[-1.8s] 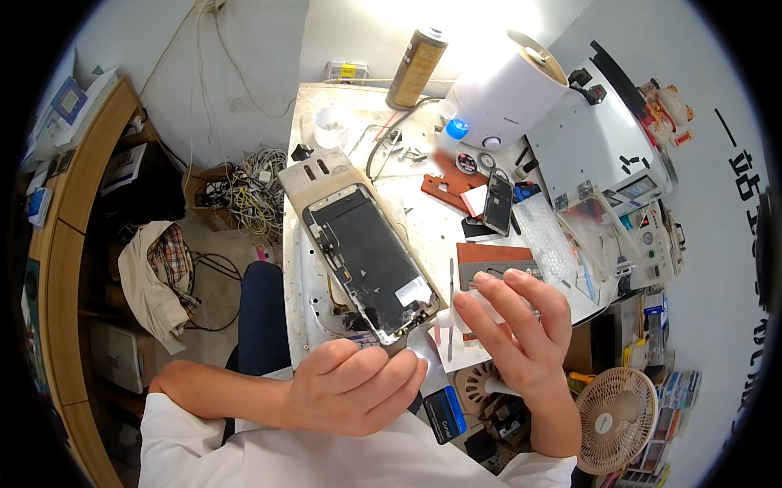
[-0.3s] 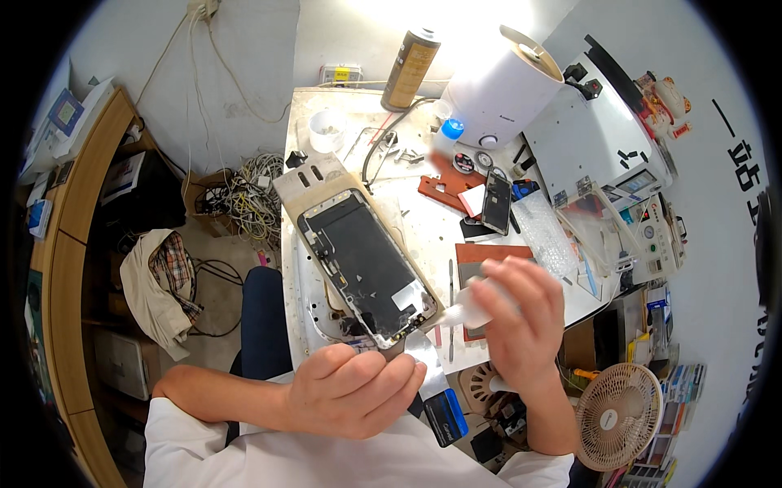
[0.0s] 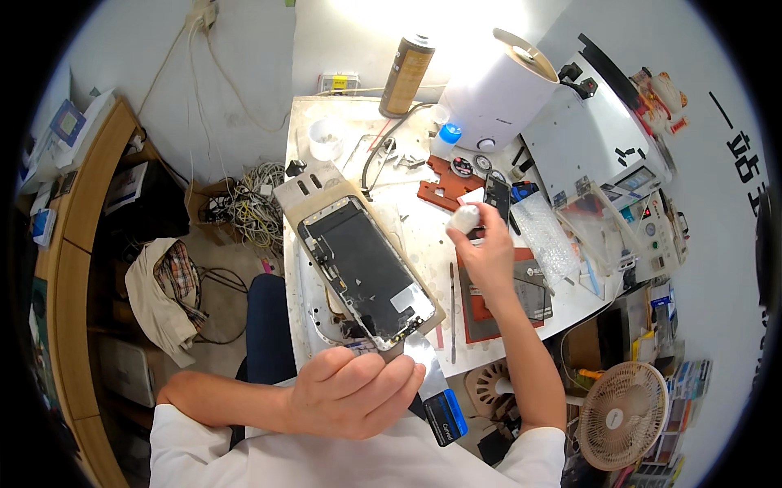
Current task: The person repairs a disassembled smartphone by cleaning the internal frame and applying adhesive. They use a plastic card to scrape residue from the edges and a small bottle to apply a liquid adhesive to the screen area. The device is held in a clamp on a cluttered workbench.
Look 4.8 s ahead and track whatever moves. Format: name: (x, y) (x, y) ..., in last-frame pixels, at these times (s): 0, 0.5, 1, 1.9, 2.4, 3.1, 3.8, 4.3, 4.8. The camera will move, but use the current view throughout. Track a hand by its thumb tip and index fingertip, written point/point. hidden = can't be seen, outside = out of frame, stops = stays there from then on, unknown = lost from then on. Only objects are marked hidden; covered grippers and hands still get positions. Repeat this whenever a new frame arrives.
small white squeeze bottle: (463, 221) (447, 222) stops
left hand: (394, 377)/(410, 368) (385, 374)/(403, 364) (379, 381)/(399, 363) (386, 381)/(403, 366) (387, 384)/(407, 366) (393, 380)/(410, 364) stops
right hand: (452, 234)/(472, 208) (437, 321)/(429, 332) (407, 349)/(400, 373) (408, 351)/(400, 366) stops

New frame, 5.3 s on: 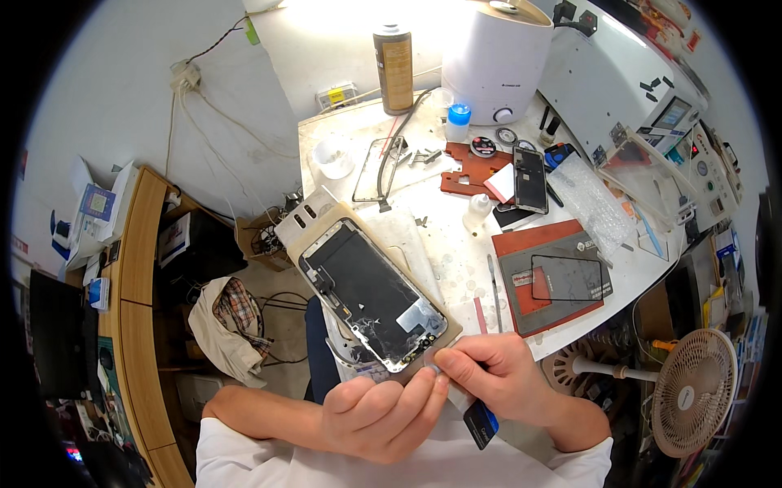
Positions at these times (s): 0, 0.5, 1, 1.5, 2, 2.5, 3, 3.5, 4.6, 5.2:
flat metal pry blade with blue-black handle: (470, 409) (463, 413) (464, 413) (464, 411) (468, 411) (468, 408) (456, 393) stops
thin metal scalpel: (495, 295) (495, 295) (495, 295) (495, 295) (495, 295) (495, 295) (500, 309) (530, 286) (476, 304) (502, 305)
right hand: (439, 360)/(437, 372) (438, 361)/(432, 376) (439, 357)/(434, 374) (438, 357)/(433, 373) (439, 356)/(435, 370) (448, 351)/(445, 370) (495, 291)/(508, 292) (531, 302)/(535, 293) (522, 299)/(477, 290) (506, 305)/(501, 293)

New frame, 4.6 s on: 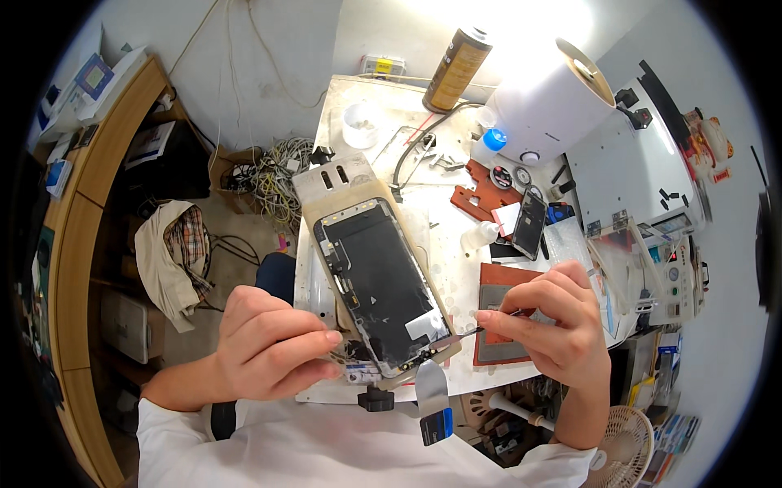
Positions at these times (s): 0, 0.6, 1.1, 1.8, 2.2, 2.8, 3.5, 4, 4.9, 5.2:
thin metal scalpel: (480, 328) (476, 330) (460, 367) (460, 367) (460, 367) (460, 367) (460, 367) (460, 367) (460, 367) (466, 352)
small printed plastic card: (360, 362) (365, 361) (363, 366) (437, 320) (439, 324) (429, 332) (429, 333) (423, 335) (431, 329) (435, 325)
left hand: (340, 367)/(332, 334) (352, 366)/(341, 368) (337, 370)/(326, 360) (418, 330)/(406, 311) (415, 331)/(404, 321) (411, 343)/(400, 332) (407, 345)/(399, 335) (403, 347)/(394, 337) (406, 341)/(397, 332) (414, 334)/(429, 313)
right hand: (515, 335)/(485, 316) (476, 330)/(476, 318) (474, 347)/(479, 320) (458, 320)/(454, 308) (453, 332)/(448, 321) (436, 340)/(439, 327) (433, 340)/(436, 323) (432, 342)/(435, 328) (465, 328)/(473, 307) (459, 337)/(471, 331)

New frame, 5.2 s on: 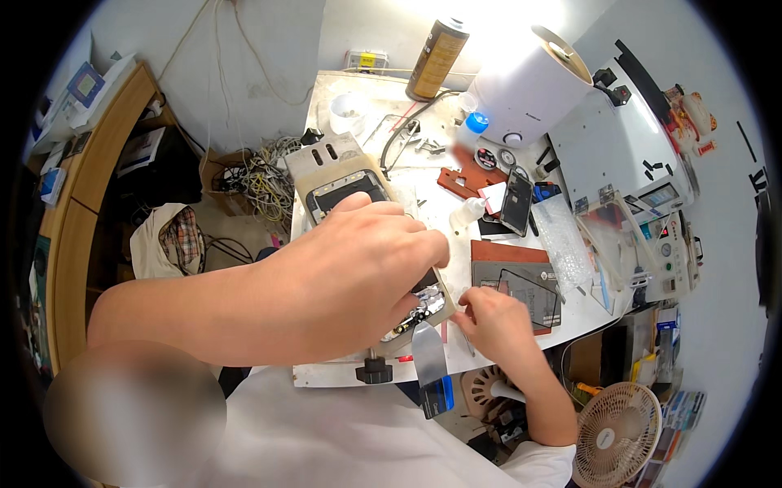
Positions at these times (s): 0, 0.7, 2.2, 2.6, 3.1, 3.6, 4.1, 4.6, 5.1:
thin metal scalpel: (462, 329) (452, 312) (493, 306) (467, 301) (458, 297) (454, 299) (452, 297) (453, 298) (462, 298)
small printed plastic card: (425, 285) (427, 293) (418, 290) (411, 292) (408, 296) (417, 294) (407, 251) (261, 204) (363, 219)
left hand: (406, 298)/(419, 277) (413, 294)/(417, 283) (399, 299)/(414, 281) (399, 302)/(414, 288) (399, 305)/(409, 296) (402, 300)/(414, 288) (395, 247)/(407, 238) (254, 204)/(258, 190) (342, 209)/(357, 194)
right hand: (454, 315)/(465, 308) (456, 315)/(460, 308) (496, 314)/(494, 299) (500, 313)/(481, 291) (489, 307)/(470, 287) (486, 310)/(466, 287) (482, 303)/(463, 286) (481, 301)/(464, 287) (483, 301)/(469, 290)

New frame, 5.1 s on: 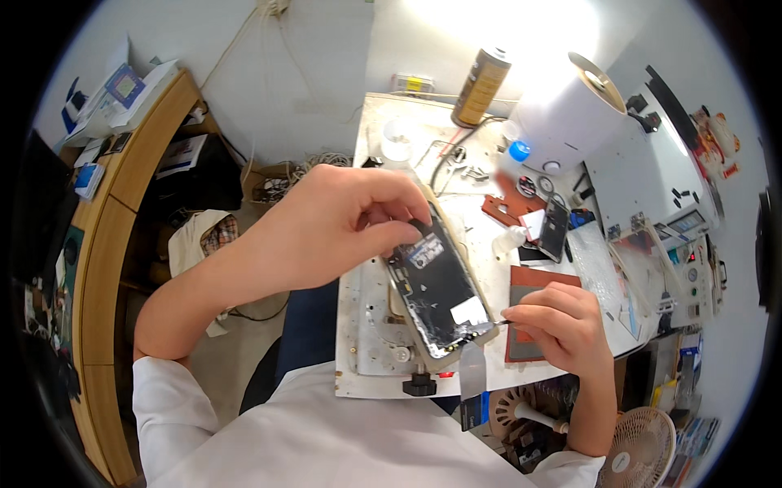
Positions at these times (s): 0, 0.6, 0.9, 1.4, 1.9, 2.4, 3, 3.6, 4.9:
small white squeeze bottle: (510, 239) (510, 239) (510, 239) (510, 239) (511, 235) (555, 176) (344, 288) (407, 327) (426, 327)
thin metal scalpel: (503, 322) (494, 323) (491, 322) (489, 323) (488, 325) (489, 324) (488, 317) stops
small printed plastic card: (422, 246) (448, 275) stops
left hand: (403, 237)/(417, 223) (446, 268)/(460, 253) (452, 258)/(463, 247) (479, 232)/(482, 223) (489, 246)/(523, 225) (546, 197)/(566, 176) (328, 307)/(384, 250) (369, 339)/(416, 307) (400, 336)/(440, 314)
right hand: (522, 326)/(511, 315) (524, 324)/(507, 314) (520, 321)/(502, 317) (519, 320)/(502, 316) (511, 327)/(499, 321) (520, 323)/(501, 317) (509, 309)/(499, 309) (502, 314)/(502, 308) (503, 314)/(498, 309)

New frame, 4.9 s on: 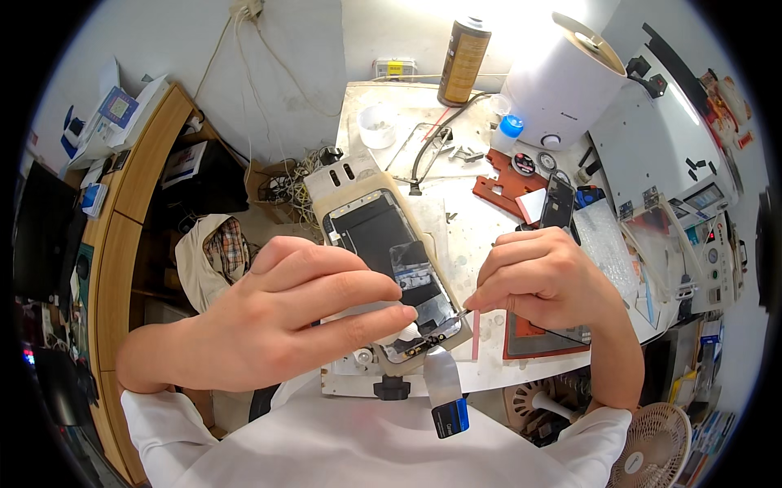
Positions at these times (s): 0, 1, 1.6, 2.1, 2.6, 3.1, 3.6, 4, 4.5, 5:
small white squeeze bottle: (385, 327) (373, 310) (339, 248) (374, 287) (391, 294) (396, 293) stops
left hand: (358, 336)/(397, 313) (344, 326)/(382, 285) (334, 277)/(369, 206) (368, 326)/(398, 251) (381, 329)/(418, 258) (391, 335)/(423, 261) stops

